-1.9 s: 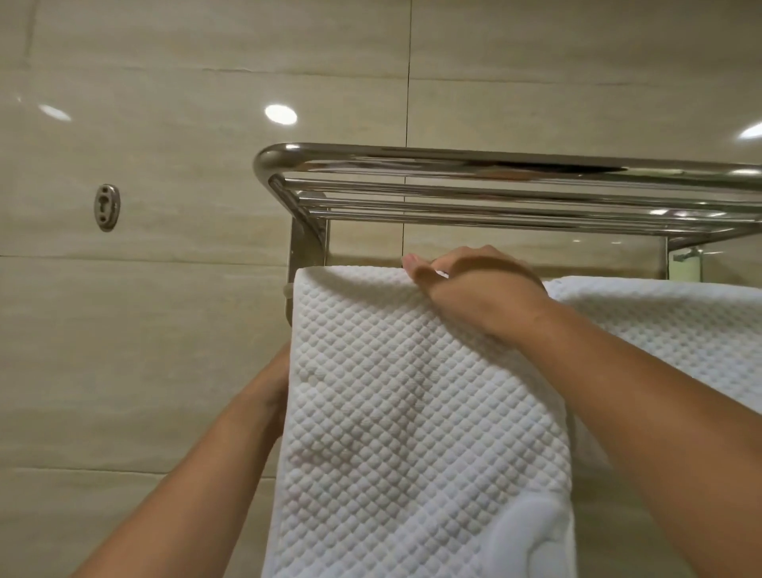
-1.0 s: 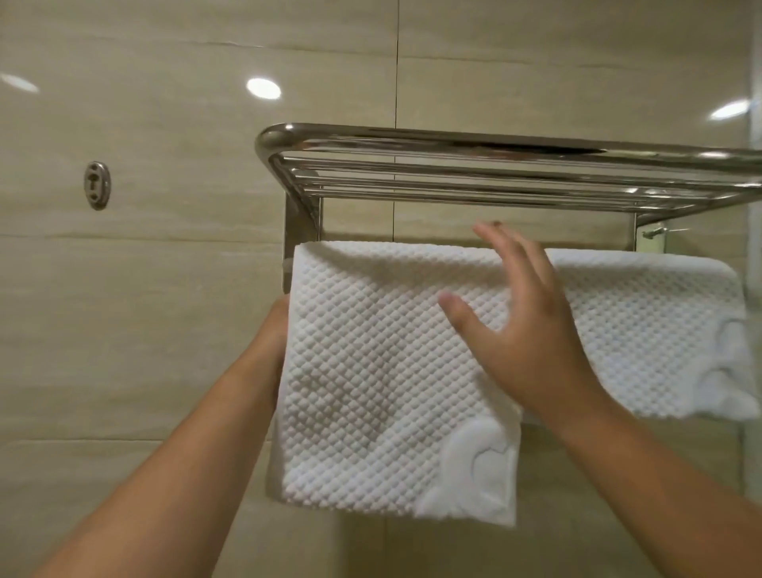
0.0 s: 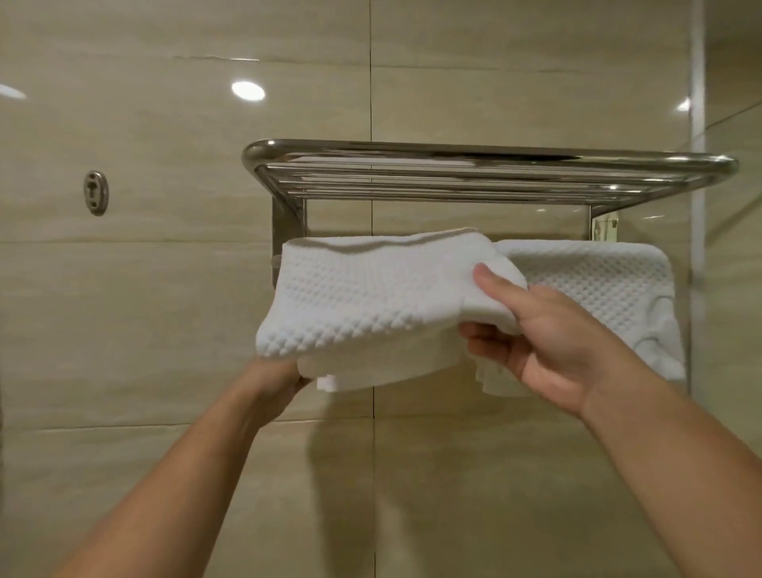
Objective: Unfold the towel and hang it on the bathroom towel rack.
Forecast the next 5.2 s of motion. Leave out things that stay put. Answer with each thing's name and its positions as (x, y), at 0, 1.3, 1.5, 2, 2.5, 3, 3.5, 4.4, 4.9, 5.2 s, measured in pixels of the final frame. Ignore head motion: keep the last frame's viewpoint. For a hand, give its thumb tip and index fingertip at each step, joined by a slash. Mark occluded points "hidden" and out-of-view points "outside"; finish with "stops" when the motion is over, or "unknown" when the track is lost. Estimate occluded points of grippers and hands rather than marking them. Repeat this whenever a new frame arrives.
white waffle-textured towel: (387, 292) (380, 312) (379, 313) (387, 308) (387, 308) hidden hidden hidden hidden hidden
left hand: (323, 359)/(328, 338) (322, 357)/(319, 344) (321, 364)/(321, 351) (261, 423)/(245, 389) (31, 566)/(5, 516) unknown
right hand: (473, 272)/(458, 290) (444, 377)/(440, 383) (447, 378)/(443, 384) (341, 454)/(363, 427) (67, 555)/(122, 491) outside unknown

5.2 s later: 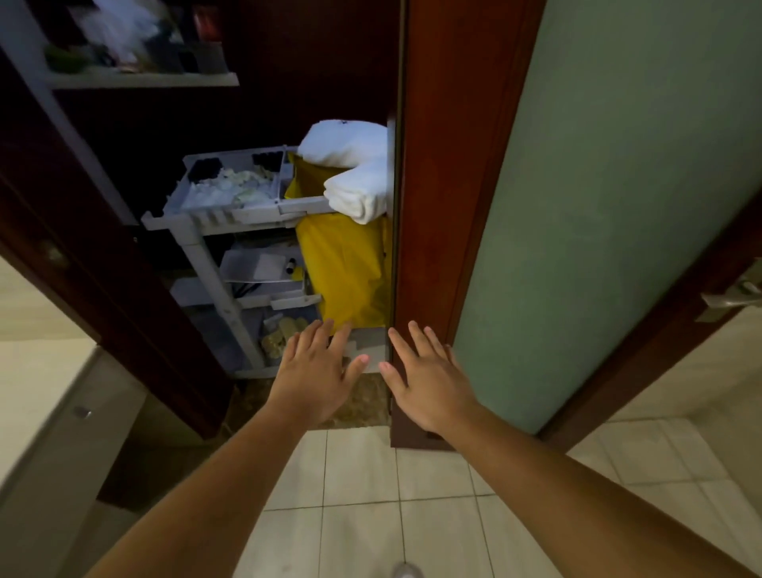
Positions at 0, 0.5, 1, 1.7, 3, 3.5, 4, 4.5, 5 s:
plain white folded bath towel: (360, 191) (360, 191) (360, 191) (364, 183) (365, 196) (354, 175) (322, 201) (308, 277) (317, 433)
left hand: (366, 351)/(348, 318) (306, 285)/(301, 268) (268, 225)/(273, 212) (324, 166)/(332, 165) (347, 159)/(356, 152) (335, 141)/(348, 128) (301, 162)/(319, 150) (291, 226)/(316, 214) (307, 370)/(350, 355)
right hand: (383, 358)/(393, 323) (321, 294)/(333, 272) (296, 230)/(318, 222) (365, 182)/(388, 184) (366, 170)/(390, 163) (349, 148)/(373, 137) (316, 183)/(343, 172) (318, 251)/(347, 245) (301, 448)/(347, 454)

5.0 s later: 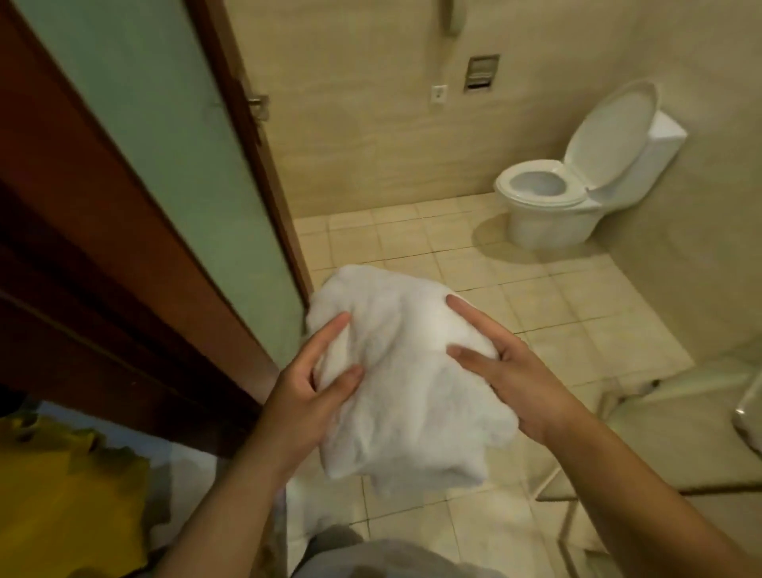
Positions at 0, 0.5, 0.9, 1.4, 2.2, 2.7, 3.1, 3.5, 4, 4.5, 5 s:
plain white folded bath towel: (405, 375) (509, 233) (533, 146) (623, 119) outside outside outside outside outside outside outside
left hand: (362, 365)/(349, 312) (474, 220)/(476, 189) (509, 143)/(517, 116) (599, 115)/(611, 89) outside outside outside outside outside outside outside
right hand: (450, 342)/(452, 294) (548, 232)/(566, 198) (576, 156)/(599, 127) (659, 134)/(685, 111) outside outside outside outside outside outside unknown

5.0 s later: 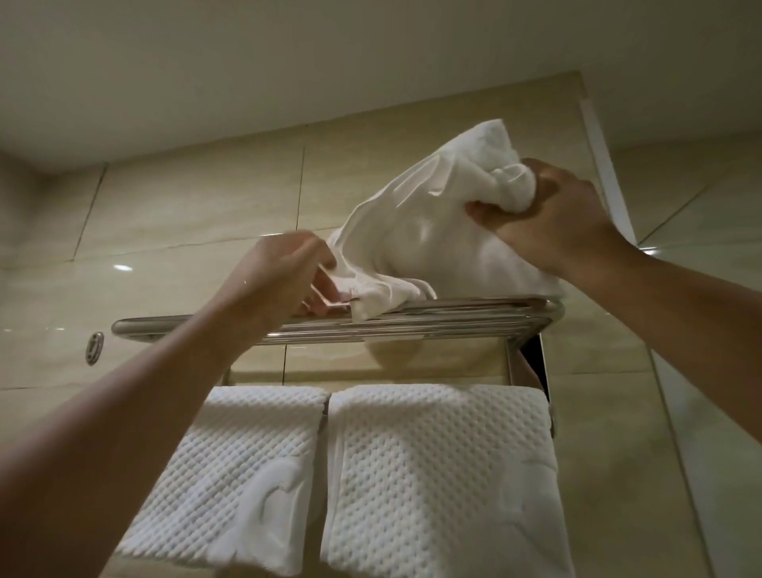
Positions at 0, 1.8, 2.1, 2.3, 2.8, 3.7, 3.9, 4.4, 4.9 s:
plain white folded bath towel: (435, 232) hidden (465, 280) (471, 283) (487, 278) (390, 269) (390, 269) hidden hidden

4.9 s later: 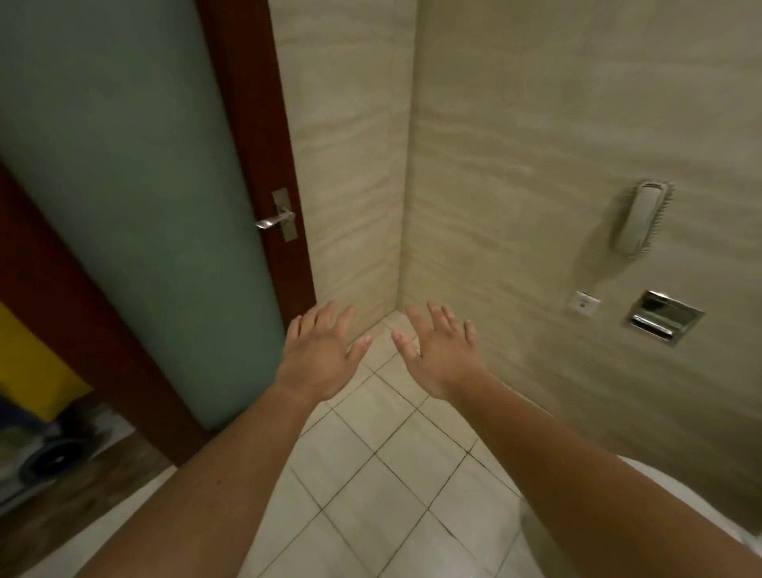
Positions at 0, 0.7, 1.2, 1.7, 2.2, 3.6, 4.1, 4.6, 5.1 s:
left hand: (367, 331)/(350, 303) outside outside outside outside outside outside outside outside
right hand: (398, 329)/(409, 302) (4, 381)/(38, 347) outside outside outside outside outside outside outside

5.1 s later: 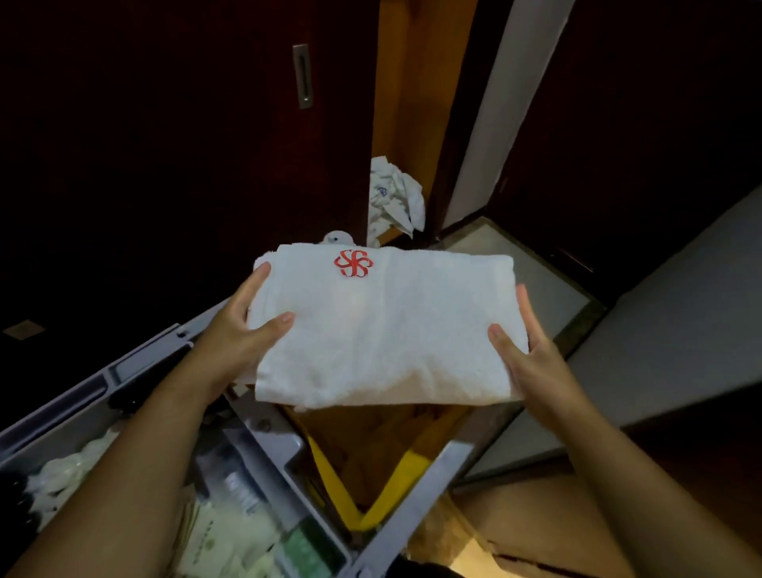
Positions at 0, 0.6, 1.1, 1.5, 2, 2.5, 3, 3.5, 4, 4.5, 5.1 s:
white folded towel with red logo: (387, 327) (440, 483) (461, 508) outside outside outside outside outside hidden hidden hidden
left hand: (290, 312)/(265, 261) (341, 435)/(337, 375) (369, 459)/(363, 387) outside/(556, 538) outside outside outside outside unknown
right hand: (490, 327)/(525, 283) (570, 540)/(545, 510) outside/(571, 547) outside outside unknown

